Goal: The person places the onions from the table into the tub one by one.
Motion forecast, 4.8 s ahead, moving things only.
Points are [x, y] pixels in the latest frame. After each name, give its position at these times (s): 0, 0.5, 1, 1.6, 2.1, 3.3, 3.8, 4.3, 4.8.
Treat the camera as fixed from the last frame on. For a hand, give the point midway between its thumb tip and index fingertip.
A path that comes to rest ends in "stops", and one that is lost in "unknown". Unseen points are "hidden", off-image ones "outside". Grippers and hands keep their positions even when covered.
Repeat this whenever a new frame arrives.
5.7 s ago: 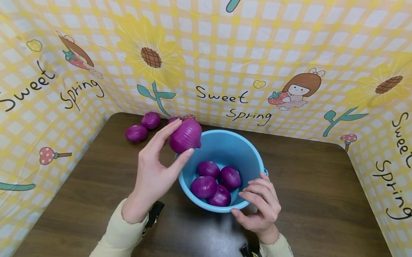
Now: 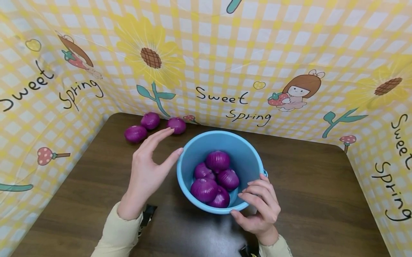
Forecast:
left hand: [172, 140] [163, 140] [154, 141] [147, 141] [142, 140] [125, 120] [124, 112] [128, 122] [123, 123]

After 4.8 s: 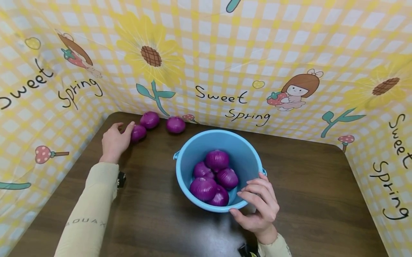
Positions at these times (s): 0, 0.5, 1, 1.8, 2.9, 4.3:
purple onion: [136, 133] [136, 133] [134, 133] [136, 131] [144, 128] [160, 133]
left hand: [123, 123] [126, 127] [125, 128] [126, 126] [137, 126] [153, 130]

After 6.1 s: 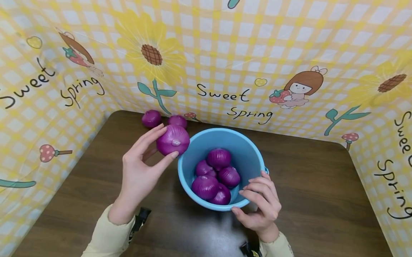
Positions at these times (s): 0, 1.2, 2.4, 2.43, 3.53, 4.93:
purple onion: [173, 141] [203, 152] [224, 164] [225, 168] [231, 187] [231, 187]
left hand: [166, 142] [196, 156] [219, 165] [219, 166] [201, 150] [170, 129]

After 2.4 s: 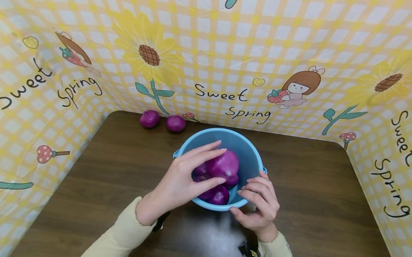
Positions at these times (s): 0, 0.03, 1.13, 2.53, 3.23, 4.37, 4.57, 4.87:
purple onion: [223, 164] [223, 168] [229, 187] stops
left hand: [217, 166] [217, 166] [200, 151] [169, 130] [167, 132] [167, 122] stops

